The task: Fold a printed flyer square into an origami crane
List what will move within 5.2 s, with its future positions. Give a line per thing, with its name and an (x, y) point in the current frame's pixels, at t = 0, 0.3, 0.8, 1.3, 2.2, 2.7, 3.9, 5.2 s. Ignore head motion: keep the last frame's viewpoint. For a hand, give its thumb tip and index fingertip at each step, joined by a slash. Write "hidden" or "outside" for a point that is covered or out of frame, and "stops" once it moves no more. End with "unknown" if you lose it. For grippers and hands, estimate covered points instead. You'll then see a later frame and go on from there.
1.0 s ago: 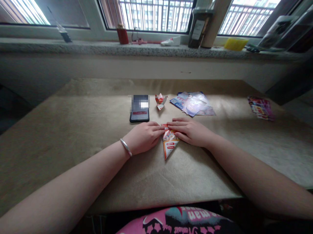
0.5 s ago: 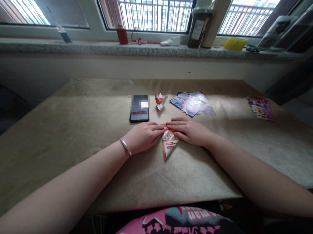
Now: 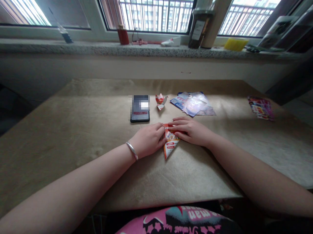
red and blue printed flyer square: (171, 139) (171, 139) (172, 138) (172, 137) (175, 135) stops
left hand: (168, 139)/(165, 134) (169, 140)/(171, 132) (170, 144)/(171, 133) (173, 147)/(171, 131) (172, 145)/(176, 134) (173, 147)/(178, 139) stops
right hand: (175, 133)/(168, 130) (174, 135)/(172, 135) (178, 137)/(177, 139) (181, 137)/(180, 137) (185, 138)/(179, 141) (186, 140)/(181, 142) (188, 137)/(186, 139) (194, 126)/(193, 127)

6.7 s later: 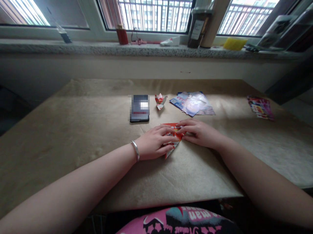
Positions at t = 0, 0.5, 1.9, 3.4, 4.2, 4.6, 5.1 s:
red and blue printed flyer square: (177, 133) (176, 126) (174, 124) stops
left hand: (173, 148)/(180, 142) (168, 144)/(176, 139) (168, 140)/(175, 136) (166, 137)/(172, 134) (163, 135)/(166, 134) (159, 135)/(163, 135) (160, 132)/(163, 133)
right hand: (182, 137)/(178, 135) (184, 131)/(183, 131) (180, 135)/(178, 138) (180, 135)/(174, 133) stops

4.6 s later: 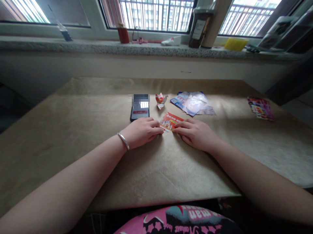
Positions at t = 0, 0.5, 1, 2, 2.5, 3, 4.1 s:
left hand: (159, 134)/(162, 133) (160, 130)/(163, 132) (156, 131)/(158, 132) (149, 130)/(149, 134) (154, 134)/(161, 132) (154, 133)/(158, 134) (150, 132)/(150, 134)
right hand: (181, 134)/(173, 132) (179, 135)/(171, 133) (181, 134)/(173, 134) (182, 135)/(173, 134) (181, 134)/(172, 133) (184, 133)/(176, 133) (190, 129)/(185, 132)

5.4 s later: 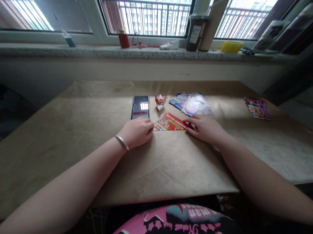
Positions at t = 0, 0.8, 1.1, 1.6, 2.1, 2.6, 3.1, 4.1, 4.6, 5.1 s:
red and blue printed flyer square: (170, 123) (168, 124) (167, 123) (166, 122) (166, 125) (171, 136) (172, 121) (172, 125) (173, 128) (172, 130)
left hand: (152, 130)/(149, 132) (160, 134)/(156, 130) (161, 133)/(159, 124) (151, 132)/(158, 121) (150, 127)/(159, 115) (154, 129)/(159, 118) (155, 121)/(161, 115) (163, 140)/(169, 139) (164, 142)/(167, 143) (153, 132)/(152, 135)
right hand: (187, 128)/(185, 123) (172, 129)/(178, 126) (174, 130)/(175, 122) (173, 128)/(172, 118) (175, 127)/(172, 115) (176, 127)/(171, 117) (178, 118)/(176, 121) (179, 119)/(182, 121) (180, 123)/(180, 108) (183, 123)/(186, 122)

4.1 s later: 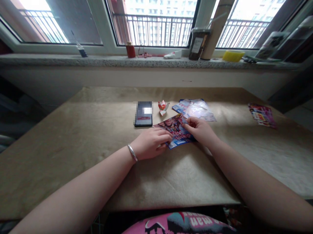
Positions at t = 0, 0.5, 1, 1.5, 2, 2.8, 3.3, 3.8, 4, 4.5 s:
red and blue printed flyer square: (175, 131) (176, 134) (175, 135) (174, 133) (170, 130) (170, 128) (169, 127) (169, 128) (169, 131) (166, 134)
left hand: (166, 145)/(171, 145) (167, 148)/(170, 149) (156, 138)/(156, 140) (157, 137)/(158, 138) (155, 134)/(155, 137) (154, 133)/(154, 130) (153, 133)/(153, 132) (152, 132)/(154, 132) (151, 134)/(154, 133) (149, 135)/(154, 129)
right hand: (182, 125)/(185, 128) (183, 129)/(183, 114) (186, 130)/(188, 128) (183, 134)/(179, 121) (183, 142)/(179, 138) (183, 134)/(182, 129) (185, 133)/(182, 129) (185, 135)/(184, 136) (187, 138)/(186, 139) (182, 136)/(178, 138)

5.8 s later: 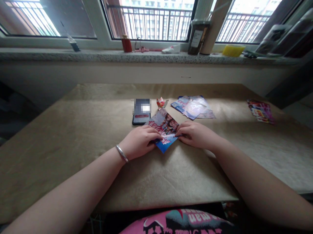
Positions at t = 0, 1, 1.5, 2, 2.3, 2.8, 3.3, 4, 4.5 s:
red and blue printed flyer square: (164, 131) (161, 127) (162, 128) (161, 128) (162, 127) (161, 123) stops
left hand: (155, 143)/(163, 140) (162, 140)/(160, 144) (157, 135)/(156, 137) (155, 134)/(152, 137) (157, 136)/(158, 137) (157, 138)/(160, 134) (156, 138)/(156, 136) (157, 138)/(160, 133) (157, 138)/(159, 133)
right hand: (180, 138)/(176, 139) (176, 139)/(174, 141) (176, 138)/(172, 136) (173, 137)/(166, 138) (174, 137)/(167, 137) (174, 135)/(167, 133) (175, 135)/(171, 135) (173, 135)/(170, 135) (171, 135)/(164, 134)

